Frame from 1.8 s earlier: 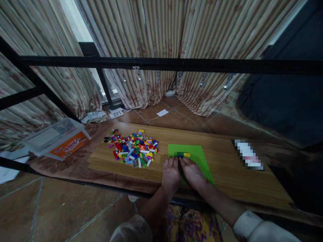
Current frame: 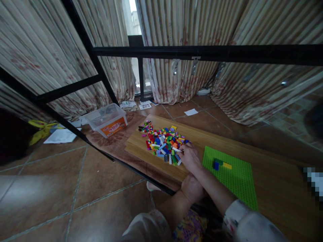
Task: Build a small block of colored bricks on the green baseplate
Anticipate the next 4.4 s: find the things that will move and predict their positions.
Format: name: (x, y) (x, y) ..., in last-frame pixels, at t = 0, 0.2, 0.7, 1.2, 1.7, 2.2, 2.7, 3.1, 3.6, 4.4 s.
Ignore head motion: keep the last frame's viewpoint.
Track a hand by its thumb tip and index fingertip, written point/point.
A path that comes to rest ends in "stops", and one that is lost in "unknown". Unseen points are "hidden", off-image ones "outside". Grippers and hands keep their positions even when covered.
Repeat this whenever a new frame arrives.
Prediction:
long white brick: (177, 149) (177, 150) (204, 161) (224, 166) (223, 165) (224, 165) (223, 166) (222, 165) (224, 166) (225, 166)
left hand: (207, 185)/(208, 178) (207, 186)/(208, 180) (206, 183)/(210, 178) (207, 174)/(212, 171) (219, 160)/(217, 155) (219, 161)/(219, 159) (219, 161)/(219, 159) (219, 161)/(219, 159) (200, 180)/(206, 178) (181, 179)/(188, 178)
right hand: (179, 151)/(179, 151) (180, 152)/(179, 153) (213, 166)/(207, 164) (232, 168)/(227, 169) (231, 166)/(230, 166) (237, 165)/(232, 165) (232, 164)/(230, 165) (233, 164)/(230, 165) (234, 171)/(227, 168) (179, 160)/(179, 159)

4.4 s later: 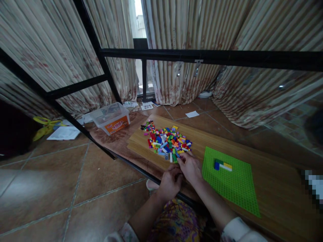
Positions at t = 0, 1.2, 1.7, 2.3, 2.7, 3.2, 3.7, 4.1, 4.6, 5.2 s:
green baseplate: (230, 178) (230, 178) (230, 178) (230, 178) (230, 178) (230, 178) (230, 178) (230, 178) (232, 177) (226, 172)
long light blue brick: (180, 157) (202, 178) (201, 176) (197, 167) (197, 165) (196, 165) (197, 164) (196, 165) (205, 150) (217, 155)
left hand: (181, 177)/(188, 176) (201, 178)/(203, 175) (198, 175)/(199, 173) (194, 169)/(197, 168) (194, 169)/(196, 167) (192, 169)/(195, 166) (194, 168)/(195, 166) (191, 166)/(193, 167) (201, 151)/(201, 153) (211, 156)/(214, 157)
right hand: (180, 158)/(179, 158) (209, 181)/(203, 179) (205, 183)/(200, 177) (259, 203)/(255, 198) (259, 205)/(255, 199) (258, 204)/(252, 199) (260, 205)/(254, 199) (258, 202)/(251, 196) (259, 174)/(256, 169) (237, 164)/(238, 162)

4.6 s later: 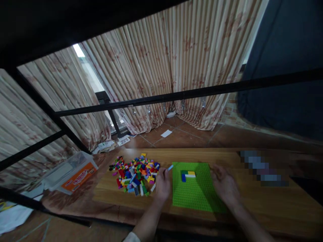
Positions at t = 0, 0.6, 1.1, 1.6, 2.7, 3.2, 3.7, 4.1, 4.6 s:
green baseplate: (196, 186) (190, 182) stops
long light blue brick: (170, 168) (179, 168) (180, 168) (184, 169) (187, 177) stops
left hand: (166, 171)/(169, 173) (176, 172)/(178, 172) (176, 171)/(178, 171) (180, 169)/(183, 172) (177, 174)/(179, 171) (183, 175)/(179, 171) stops
right hand: (213, 172)/(213, 168) (198, 170)/(201, 167) (197, 169)/(198, 166) (188, 172)/(184, 168) (191, 176)/(189, 178) (191, 176)/(191, 178) stops

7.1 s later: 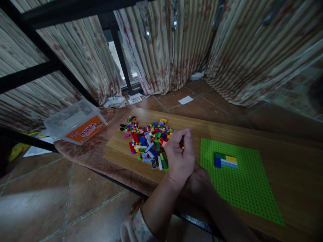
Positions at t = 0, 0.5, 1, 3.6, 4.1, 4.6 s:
narrow white brick: (189, 164) (197, 165) (233, 162) hidden hidden (172, 158)
left hand: (189, 134)/(193, 132) (198, 137)/(201, 135) (212, 153)/(215, 152) (219, 148)/(225, 146) (205, 145)/(215, 142) (200, 140)/(206, 139)
right hand: (180, 174)/(174, 165) (197, 168)/(191, 167) (239, 165)/(235, 163) unknown

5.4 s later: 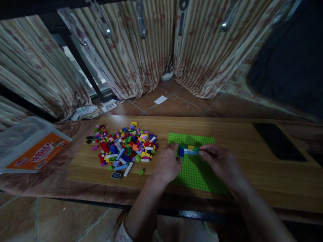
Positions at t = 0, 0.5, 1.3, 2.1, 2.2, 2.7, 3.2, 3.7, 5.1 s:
dark green brick: (196, 151) (184, 159) stops
left hand: (179, 160)/(181, 147) (178, 161)/(181, 150) (177, 160)/(181, 151) (180, 157)/(178, 148) (179, 157)/(178, 148) (179, 158)/(178, 150) (178, 158)/(179, 150) (175, 151)/(177, 147) (162, 137)/(166, 132)
right hand: (199, 152)/(199, 150) (188, 159)/(185, 159) (188, 158)/(184, 160) (187, 161)/(185, 159) (187, 160)/(185, 159) (186, 161)/(185, 159) (187, 162)/(184, 160) (203, 151)/(201, 150) unknown

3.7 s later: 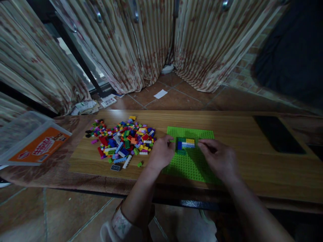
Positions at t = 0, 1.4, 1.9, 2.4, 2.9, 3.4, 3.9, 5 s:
green baseplate: (193, 154) (193, 154) (193, 154) (193, 154) (193, 154) (188, 149) stops
gray-blue wide brick: (116, 168) (116, 168) (115, 171) (157, 151) (199, 130) (199, 139) (193, 144) (191, 146)
left hand: (173, 144)/(175, 141) (158, 130)/(162, 124) (141, 129)/(149, 115) (138, 127)/(145, 121) (168, 140)/(169, 134) (180, 152)/(176, 133) (182, 152)/(179, 134) (185, 154)/(186, 144)

